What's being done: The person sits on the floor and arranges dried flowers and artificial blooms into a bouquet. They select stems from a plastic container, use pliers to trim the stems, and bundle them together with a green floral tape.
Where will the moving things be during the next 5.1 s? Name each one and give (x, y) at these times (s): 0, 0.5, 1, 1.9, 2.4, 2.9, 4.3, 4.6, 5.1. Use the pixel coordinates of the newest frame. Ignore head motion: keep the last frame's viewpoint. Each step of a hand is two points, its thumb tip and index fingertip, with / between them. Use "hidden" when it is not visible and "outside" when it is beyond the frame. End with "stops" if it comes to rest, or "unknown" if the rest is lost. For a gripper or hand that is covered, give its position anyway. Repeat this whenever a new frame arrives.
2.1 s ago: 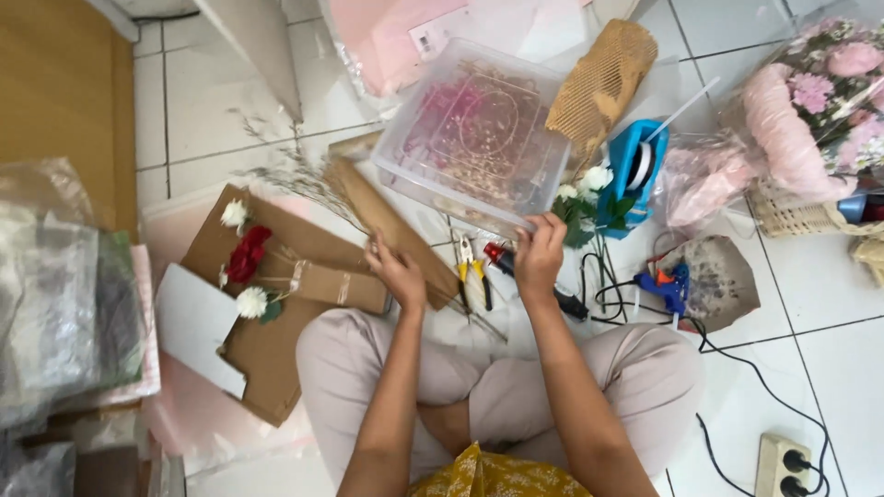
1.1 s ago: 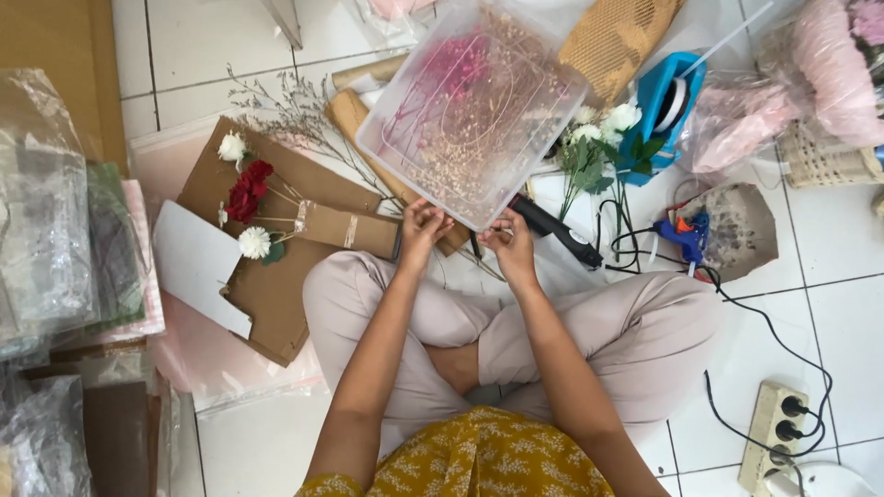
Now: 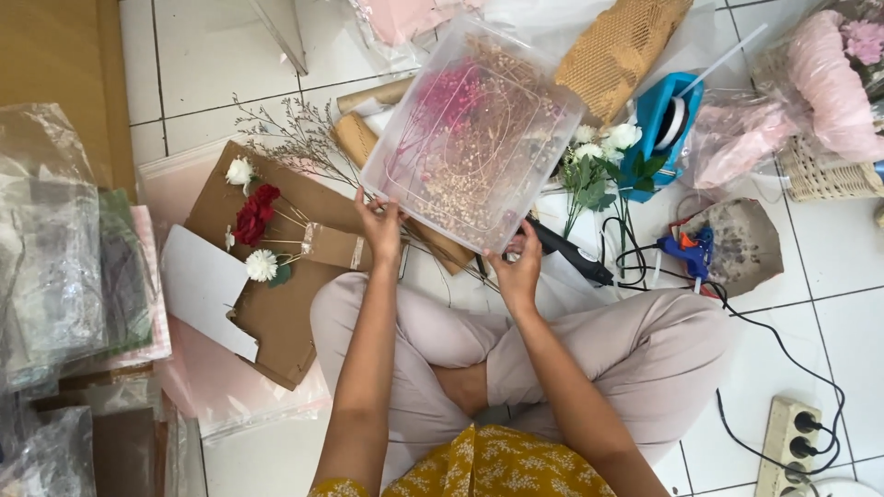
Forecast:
left hand: (395, 198)/(358, 187) (483, 255)/(468, 245) (477, 252)/(465, 244) (490, 252)/(427, 224) (482, 258)/(422, 222) (450, 223)/(407, 218) (397, 197)/(383, 167) (408, 213)/(372, 213) (504, 258)/(426, 235)
right hand: (488, 252)/(526, 222) (492, 251)/(503, 245) (493, 247)/(495, 246) (485, 254)/(491, 253) (479, 246)/(482, 248) (498, 217)/(508, 200) (543, 228)/(553, 222) (532, 234)/(538, 234) (508, 243)/(520, 239)

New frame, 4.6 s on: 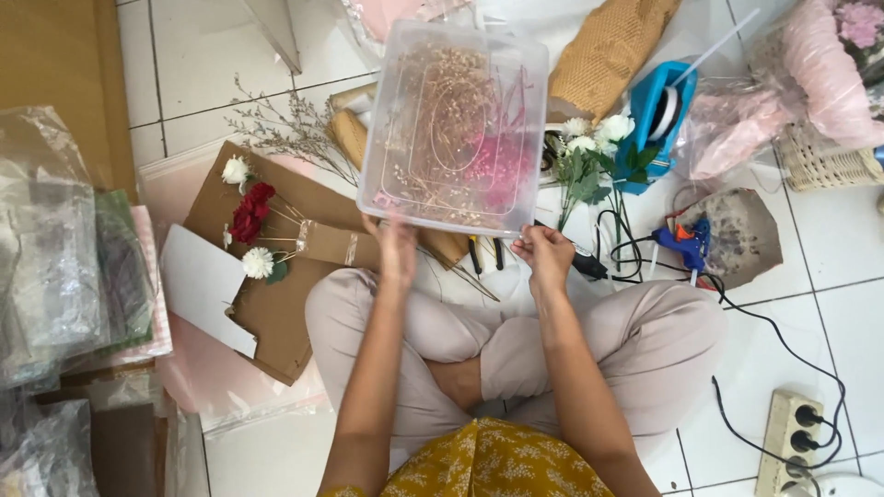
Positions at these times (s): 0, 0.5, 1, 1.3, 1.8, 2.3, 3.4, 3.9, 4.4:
clear plastic container of dried flowers: (454, 130) (448, 141) (455, 136) (455, 137) (443, 145) (419, 137) (470, 128) (474, 130) (471, 143)
clear plastic lid: (454, 126) (448, 137) (455, 129) (455, 127) (463, 96) (542, 68) hidden hidden hidden
left hand: (398, 212)/(363, 212) (494, 254)/(416, 233) (490, 252)/(425, 228) (468, 230)/(404, 224) (463, 245)/(409, 230) (440, 246)/(392, 237) (460, 229)/(423, 208) (468, 245)/(463, 235) (440, 215)/(438, 199)
right hand: (522, 230)/(528, 230) (497, 240)/(510, 235) (491, 229)/(510, 212) (504, 225)/(530, 200) (521, 197)/(515, 182) (582, 176)/(577, 162) (501, 221)/(522, 187) (505, 239)/(514, 202) (516, 221)/(518, 202)

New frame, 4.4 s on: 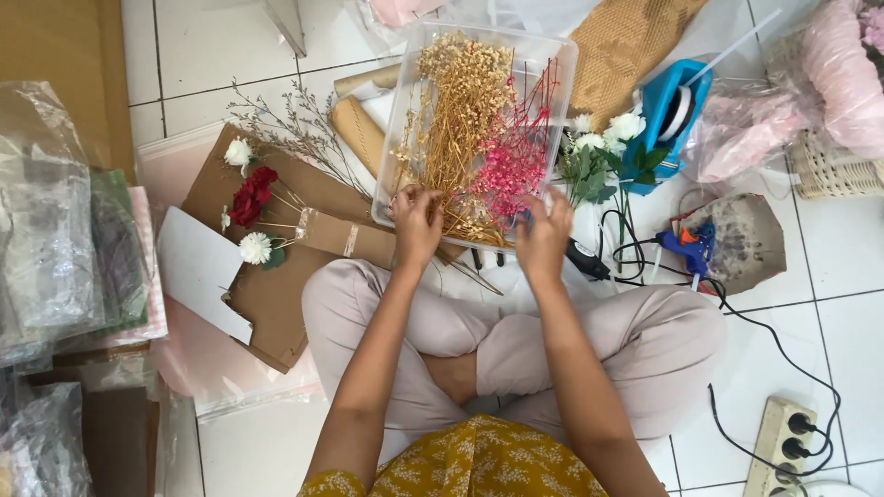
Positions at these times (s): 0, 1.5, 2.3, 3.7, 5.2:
small bunch of cream dried flowers: hidden hidden hidden (418, 156) (472, 152)
left hand: (441, 208)/(439, 192) (427, 206)/(431, 193) (405, 161)/(403, 138) (398, 148)/(386, 111) (430, 209)/(436, 203)
right hand: (518, 218)/(521, 198) (470, 200)/(452, 170) (471, 216)/(462, 198) (509, 190)/(503, 178) (502, 196)/(493, 191)

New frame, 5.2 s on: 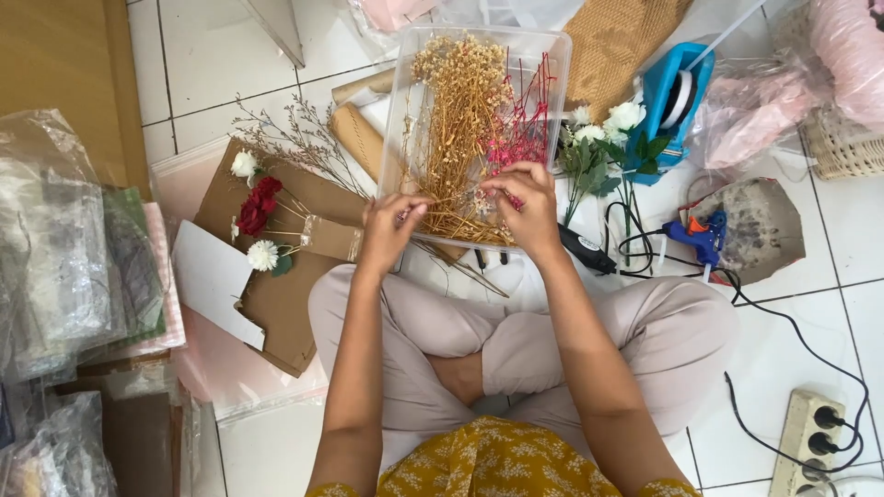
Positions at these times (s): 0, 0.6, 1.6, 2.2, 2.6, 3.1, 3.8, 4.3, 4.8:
small bunch of cream dried flowers: (464, 149) (465, 147) (446, 186) (440, 181) (469, 177) (453, 182) (463, 181) (461, 184) (457, 191)
left hand: (425, 208)/(431, 202) (423, 217)/(423, 212) (441, 223)/(440, 219) (425, 219)/(421, 213) (423, 213)/(416, 205) (432, 216)/(425, 206) (429, 218)/(424, 215) (431, 221)/(427, 219) (439, 223)/(432, 215)
right hand: (497, 192)/(486, 187) (486, 192)/(482, 185) (466, 199)/(469, 200) (532, 160)/(538, 167) (455, 208)/(451, 209) (442, 218)/(438, 215) (455, 211)/(445, 211) (447, 218)/(440, 216) (451, 211)/(449, 213)

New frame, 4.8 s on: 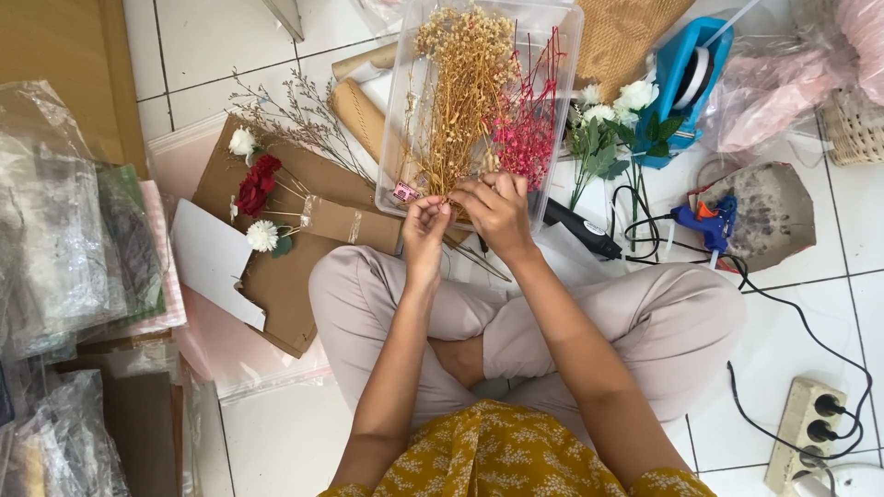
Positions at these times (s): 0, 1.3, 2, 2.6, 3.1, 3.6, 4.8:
small bunch of cream dried flowers: (463, 173) (419, 189) (449, 187) (433, 169) (429, 178) (364, 199) (426, 200)
left hand: (443, 206)/(436, 197) (438, 182)/(417, 170) (477, 196)/(468, 183) (451, 189)/(451, 186) (442, 200)/(442, 198) (391, 211)/(391, 211) (450, 219)/(450, 215)
right hand: (456, 193)/(454, 196) (516, 152)/(515, 143) (480, 181)/(472, 185) (459, 194)/(460, 184) (447, 208)/(446, 202) (446, 196)/(442, 191) (450, 192)/(452, 187)

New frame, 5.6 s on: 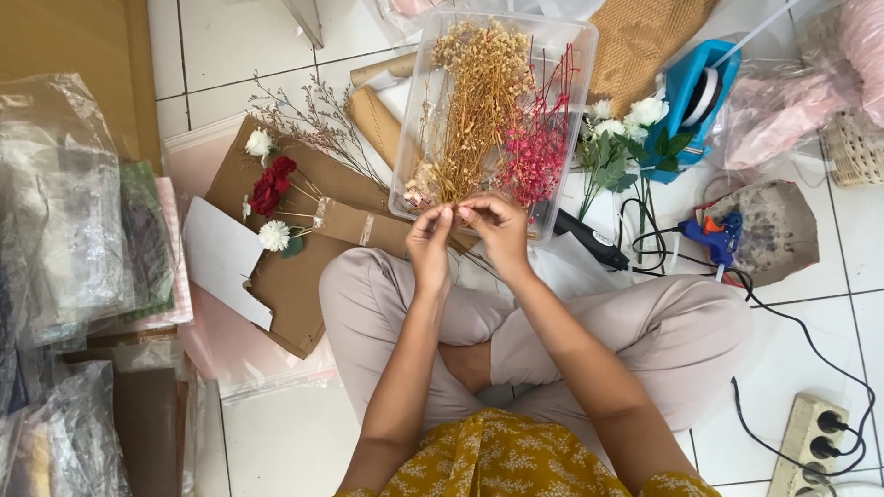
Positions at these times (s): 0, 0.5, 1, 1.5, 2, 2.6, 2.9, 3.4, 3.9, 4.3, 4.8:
small bunch of cream dried flowers: (424, 189) (392, 145) (432, 162) (444, 173) (455, 170) (461, 174) (462, 176) (445, 170) (437, 172) (425, 172) (427, 168)
left hand: (446, 209)/(446, 205) (417, 163)/(414, 167) (453, 183)/(454, 179) (458, 192)/(460, 188) (461, 194)/(463, 189) stops
right hand: (457, 209)/(460, 206) (451, 215)/(449, 216) (486, 193)/(483, 185) (472, 200)/(473, 191) (463, 203)/(468, 194) (460, 206)/(461, 197) (463, 206)/(462, 202) stops

